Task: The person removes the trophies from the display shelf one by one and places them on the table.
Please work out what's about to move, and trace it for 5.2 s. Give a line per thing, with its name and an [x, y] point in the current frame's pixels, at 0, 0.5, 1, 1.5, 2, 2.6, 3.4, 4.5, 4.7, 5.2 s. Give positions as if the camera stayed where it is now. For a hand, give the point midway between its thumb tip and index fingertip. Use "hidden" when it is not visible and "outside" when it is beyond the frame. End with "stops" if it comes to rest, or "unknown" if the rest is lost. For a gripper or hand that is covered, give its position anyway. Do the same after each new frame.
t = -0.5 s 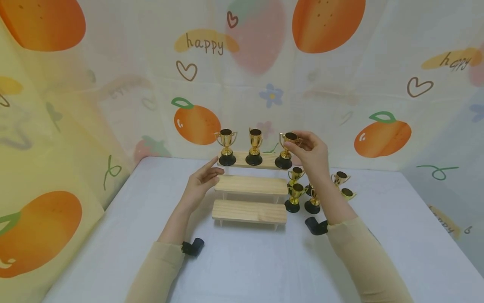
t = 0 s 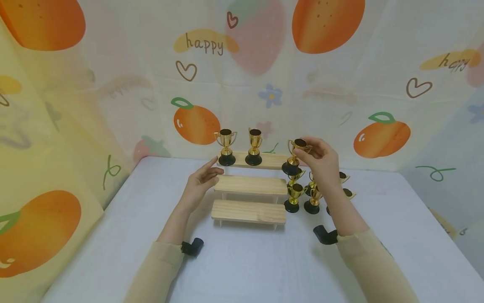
small gold trophy with black base: [295, 157] [300, 162] [303, 174] [306, 189] [303, 201] [301, 208] [297, 214] stops
right hand: [292, 145] [299, 151] [304, 163] [305, 179] [301, 190] [298, 197] [293, 203] [291, 207] stops

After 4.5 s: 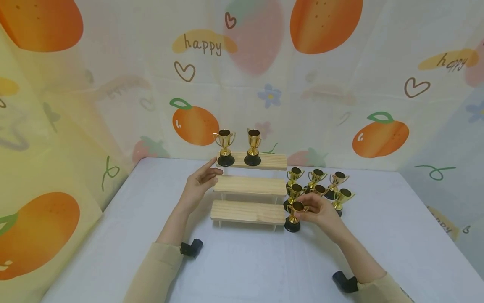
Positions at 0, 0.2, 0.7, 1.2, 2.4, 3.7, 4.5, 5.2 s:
right hand: [291, 207] [290, 208] [290, 207] [291, 203] [285, 171] [255, 137] [249, 133] [249, 134]

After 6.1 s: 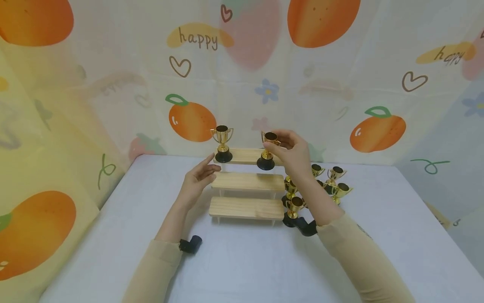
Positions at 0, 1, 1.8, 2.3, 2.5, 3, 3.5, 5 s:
small gold trophy with black base: [268, 151] [297, 163] [318, 180] [324, 190] [322, 197] [317, 208] [312, 212] [312, 214]
right hand: [263, 139] [296, 152] [318, 169] [324, 180] [321, 185] [314, 195] [311, 200] [312, 203]

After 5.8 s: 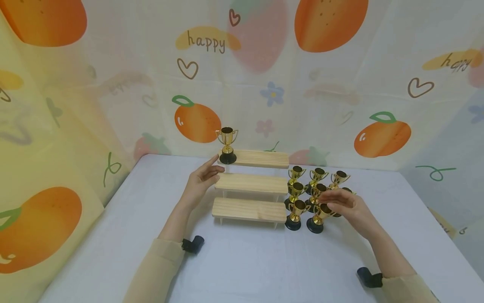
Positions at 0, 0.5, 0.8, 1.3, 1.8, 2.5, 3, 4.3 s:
right hand: [319, 199] [320, 187] [321, 169] [303, 141] [266, 130] [231, 132] [224, 132] [232, 130]

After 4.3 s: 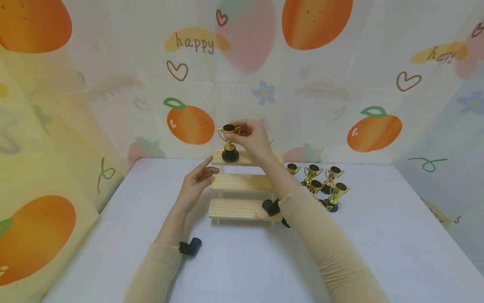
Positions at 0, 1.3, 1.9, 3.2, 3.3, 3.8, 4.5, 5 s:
small gold trophy with black base: [229, 143] [309, 152] [329, 170] [346, 208] [345, 209] [341, 214] stops
right hand: [224, 130] [306, 140] [329, 159] [345, 197] [344, 197] [339, 204] stops

